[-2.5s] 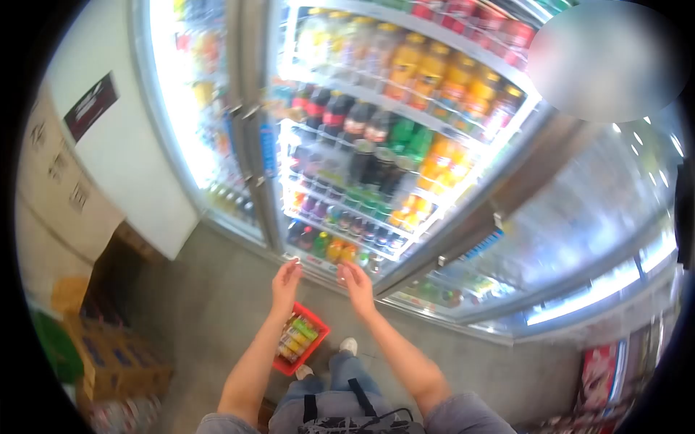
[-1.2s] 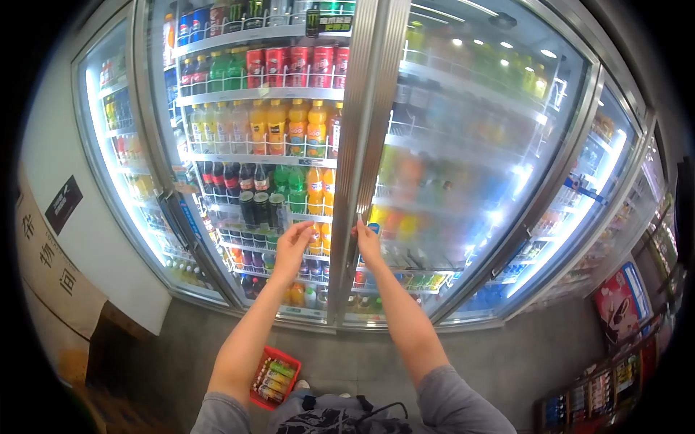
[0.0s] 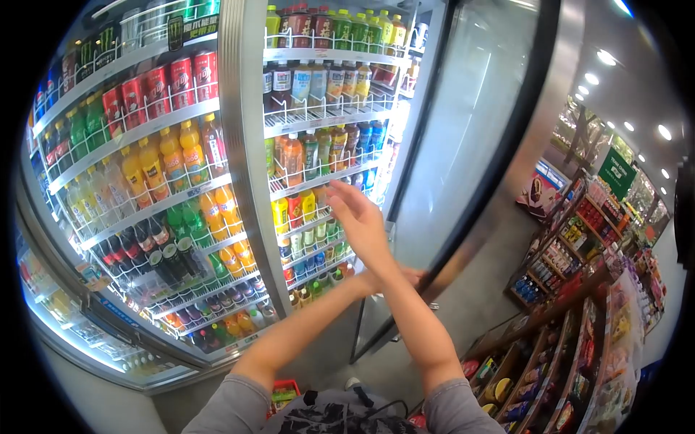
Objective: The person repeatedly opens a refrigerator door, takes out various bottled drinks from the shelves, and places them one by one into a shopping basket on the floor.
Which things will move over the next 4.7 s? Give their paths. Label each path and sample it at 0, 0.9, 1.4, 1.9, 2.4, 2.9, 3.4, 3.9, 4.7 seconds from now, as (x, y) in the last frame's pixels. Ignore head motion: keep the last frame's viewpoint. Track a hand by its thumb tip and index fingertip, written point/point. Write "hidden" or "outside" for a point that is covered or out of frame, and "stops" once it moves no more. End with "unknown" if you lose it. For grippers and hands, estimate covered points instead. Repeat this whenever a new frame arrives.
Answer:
fogged glass refrigerator door: (467, 163) (488, 149) stops
orange drink bottle with white cap: (292, 159) (292, 159) (294, 154) (292, 156) (293, 156) (293, 154) (296, 155) (300, 152) (310, 161)
left hand: (404, 278)/(404, 276) (306, 188)/(305, 178) (303, 152)/(283, 143) (301, 152)/(283, 144) (300, 153)/(283, 144) (298, 153)/(283, 146) (296, 164)/(286, 158) (297, 162)/(287, 149) (312, 166)/(304, 157)
right hand: (333, 201)/(332, 184) (324, 170)/(322, 168) (324, 165)/(321, 164) (318, 168)/(315, 165) (324, 164)/(320, 163) (302, 144)/(303, 139) (289, 148)/(293, 139) (295, 146)/(299, 137) (316, 155)/(319, 142)

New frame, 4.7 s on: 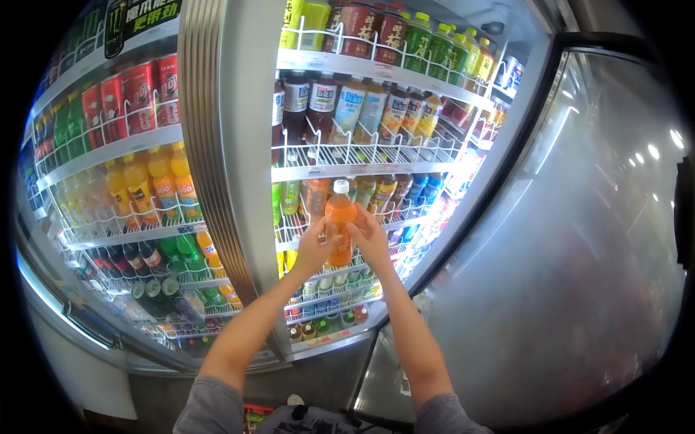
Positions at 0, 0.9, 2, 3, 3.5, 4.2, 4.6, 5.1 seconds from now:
orange drink bottle with white cap: (340, 225) (343, 300) (170, 427) outside outside outside stops
left hand: (341, 238)/(333, 219) (337, 312)/(335, 310) outside/(167, 428) outside outside outside outside outside
right hand: (349, 226)/(358, 203) (359, 312)/(360, 272) outside/(160, 417) outside outside outside outside outside

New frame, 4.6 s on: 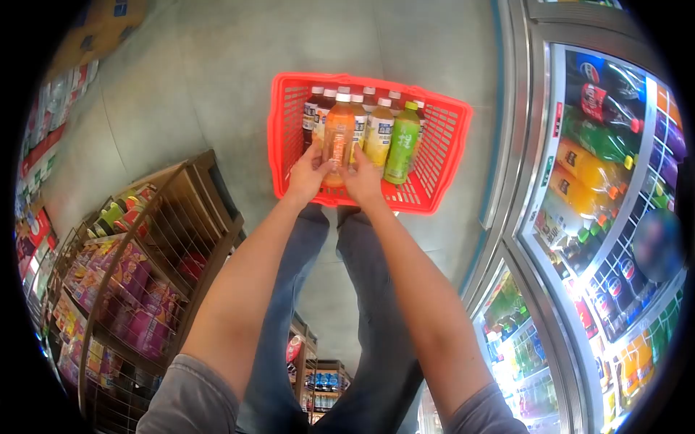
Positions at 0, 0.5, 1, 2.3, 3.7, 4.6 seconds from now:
fogged glass refrigerator door: (510, 353) (510, 353) (510, 353) hidden hidden outside
left hand: (330, 166)/(321, 147) (356, 267)/(349, 223) unknown
right hand: (339, 167)/(354, 144) (403, 294)/(418, 255) unknown

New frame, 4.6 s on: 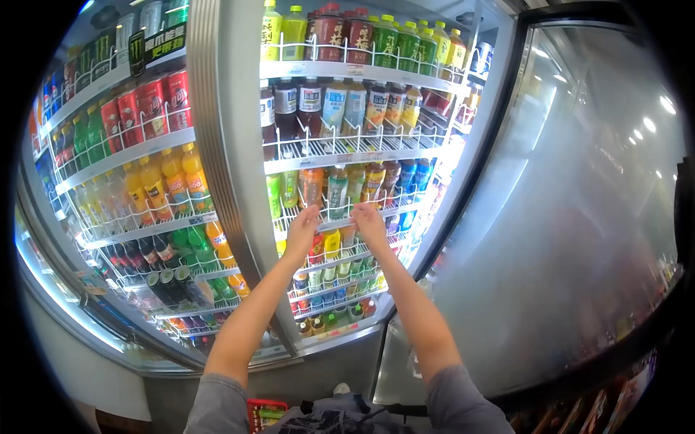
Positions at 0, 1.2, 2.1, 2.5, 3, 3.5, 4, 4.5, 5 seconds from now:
tea bottle with dark green label and white cap: (338, 191) (342, 188) (345, 208) (341, 241) (233, 279) (154, 322) (157, 408) outside outside
left hand: (315, 221)/(316, 208) (350, 181)/(332, 170) (349, 204)/(338, 188) (330, 250)/(331, 234) (228, 304)/(223, 272) (160, 339)/(148, 315) (168, 421)/(156, 409) outside outside
right hand: (353, 211)/(354, 206) (364, 206)/(363, 201) (340, 226)/(347, 210) (335, 260)/(337, 244) (245, 299)/(240, 275) (167, 333)/(159, 316) (170, 416)/(161, 407) outside/(196, 432) outside

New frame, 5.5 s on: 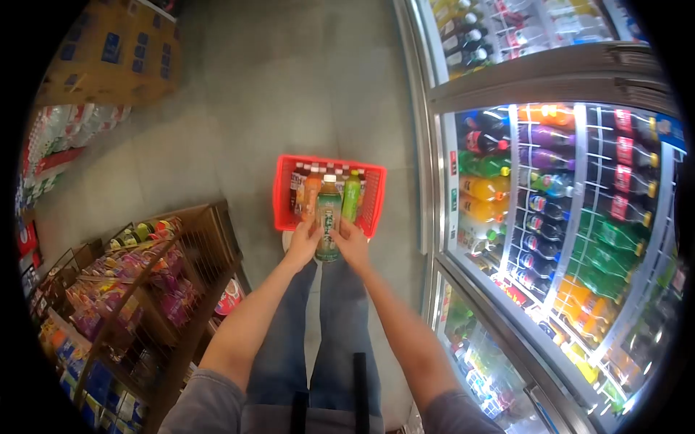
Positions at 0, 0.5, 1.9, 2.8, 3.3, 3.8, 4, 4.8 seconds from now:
fogged glass refrigerator door: (494, 363) (494, 363) (494, 363) (494, 363) hidden outside outside hidden
tea bottle with dark green label and white cap: (328, 219) (335, 202) (379, 350) hidden hidden hidden hidden hidden
left hand: (320, 231)/(316, 217) (330, 208)/(328, 202) (413, 326)/(417, 277) unknown
right hand: (333, 233)/(336, 220) (337, 209)/(341, 200) (489, 339)/(484, 304) unknown

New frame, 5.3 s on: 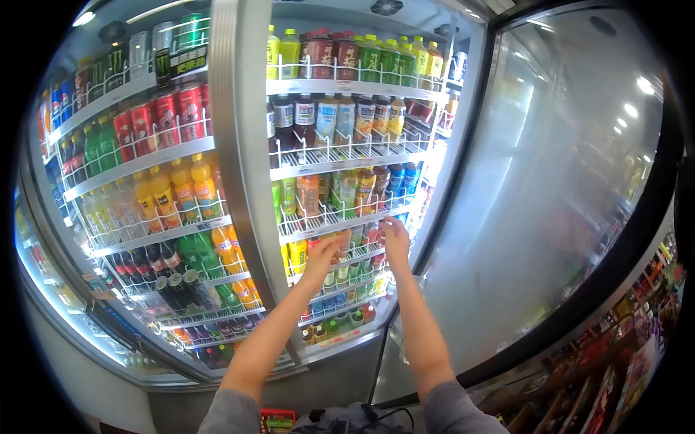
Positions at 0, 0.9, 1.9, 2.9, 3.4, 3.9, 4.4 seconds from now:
light green tea bottle with green cap: (349, 192) (349, 192) (348, 190) (366, 195) (368, 210) (371, 227) (361, 249)
left hand: (336, 244)/(343, 238) (345, 190)/(337, 184) (356, 186)/(342, 173) (372, 192)/(364, 174) (370, 189)/(367, 185) (365, 217)/(359, 208) (361, 269)/(351, 251)
right hand: (385, 227)/(385, 218) (403, 219)/(400, 215) (380, 204)/(375, 203) (373, 204)/(378, 192) (375, 221)/(375, 206) (380, 237)/(377, 224) (371, 265)/(369, 246)

